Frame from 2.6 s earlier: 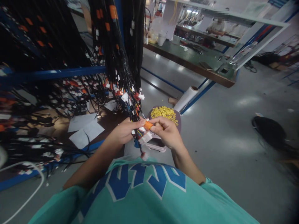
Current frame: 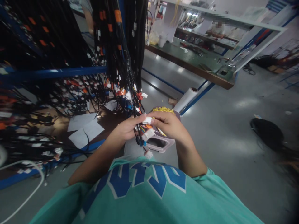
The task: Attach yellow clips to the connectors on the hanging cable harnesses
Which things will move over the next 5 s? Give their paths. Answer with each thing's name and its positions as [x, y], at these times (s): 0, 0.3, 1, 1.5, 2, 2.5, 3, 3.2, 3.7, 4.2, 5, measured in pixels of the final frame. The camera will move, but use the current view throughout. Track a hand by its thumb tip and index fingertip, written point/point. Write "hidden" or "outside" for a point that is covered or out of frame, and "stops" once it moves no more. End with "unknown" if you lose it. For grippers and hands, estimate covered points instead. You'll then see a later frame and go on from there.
left hand: [147, 115]/[147, 120] [148, 120]/[147, 121] [146, 120]/[144, 120] [146, 118]/[145, 121] [145, 120]/[147, 119] [148, 120]/[148, 119] [149, 121]/[148, 121] [150, 122]/[149, 120] [151, 121]/[148, 121] [151, 122]/[148, 122] [147, 117]/[150, 114]
right hand: [149, 120]/[143, 121] [162, 107]/[158, 108] [167, 120]/[168, 116] [163, 121]/[163, 119] [157, 123]/[155, 120] [156, 121]/[155, 120] [154, 124]/[153, 123] [154, 121]/[154, 123] [152, 120]/[152, 124] [151, 121]/[154, 123] [159, 117]/[159, 119]

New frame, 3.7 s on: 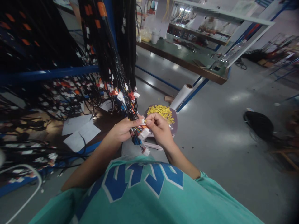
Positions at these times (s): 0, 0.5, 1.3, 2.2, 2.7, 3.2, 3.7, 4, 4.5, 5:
black cable harness with coloured connectors: [133, 113] [132, 112] [130, 110] [126, 109] [128, 110] stops
left hand: [144, 121]/[142, 120] [145, 122]/[143, 122] [141, 117]/[144, 113] [133, 123]/[130, 119] [141, 118]/[137, 119] [138, 118]/[138, 114] [139, 119]/[139, 115] [138, 119]/[140, 115] [140, 119]/[142, 115] [141, 117]/[140, 116]
right hand: [145, 120]/[146, 124] [144, 121]/[148, 122] [152, 117]/[153, 118] [151, 113]/[153, 121] [144, 111]/[142, 121] [153, 120]/[150, 115] [150, 116]/[149, 119] [152, 118]/[152, 120] [150, 122]/[147, 119] [149, 120]/[149, 120]

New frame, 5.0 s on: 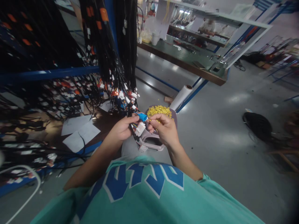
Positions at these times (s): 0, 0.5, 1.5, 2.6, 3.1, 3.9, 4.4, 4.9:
black cable harness with coloured connectors: [129, 110] [131, 109] [131, 110] [123, 113] [118, 117] [110, 114] [107, 121] [101, 125]
left hand: [142, 118]/[141, 117] [143, 117]/[140, 118] [145, 117]/[142, 118] [130, 122]/[134, 122] [117, 115]/[112, 126] [102, 113]/[101, 109] [110, 124]/[105, 136] [110, 128]/[109, 132]
right hand: [150, 120]/[150, 120] [148, 116]/[148, 118] [146, 116]/[148, 115] [152, 106]/[149, 110] [126, 114]/[130, 122] [124, 110]/[126, 128] [114, 120]/[117, 138] [108, 128]/[108, 131]

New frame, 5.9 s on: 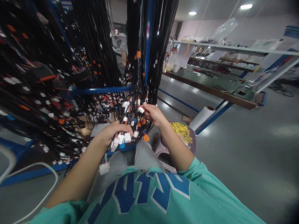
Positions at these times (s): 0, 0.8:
black cable harness with coloured connectors: [129, 117] [92, 94]
left hand: [130, 130]/[129, 135] [77, 131]/[77, 136]
right hand: [143, 101]/[142, 108] [115, 48]/[111, 41]

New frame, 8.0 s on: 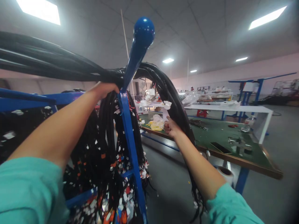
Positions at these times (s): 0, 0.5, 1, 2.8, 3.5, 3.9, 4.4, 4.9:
black cable harness with coloured connectors: [112, 118] [115, 123] [102, 113] stops
black cable harness with white connectors: [173, 109] [173, 109] hidden [154, 116] [156, 116] [157, 115] stops
small yellow clip: hidden hidden hidden hidden [150, 82] [144, 83] hidden hidden
right hand: [164, 121]/[162, 118] [153, 129]/[153, 122] [147, 129]/[147, 130] [156, 90]/[154, 91] [149, 83]/[150, 83] [145, 83]/[144, 85] stops

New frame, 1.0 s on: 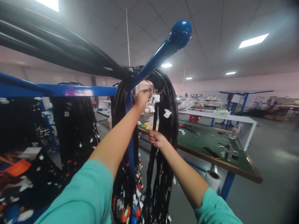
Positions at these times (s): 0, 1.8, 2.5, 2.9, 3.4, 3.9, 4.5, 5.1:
small yellow clip: hidden hidden [162, 83] [154, 84] hidden hidden hidden hidden
right hand: [148, 130]/[149, 131] [168, 92]/[166, 93] [160, 84]/[162, 85] [155, 83]/[154, 85] [154, 84]/[153, 86] [153, 85]/[153, 86] [152, 86]/[153, 83] [171, 88]/[171, 88]

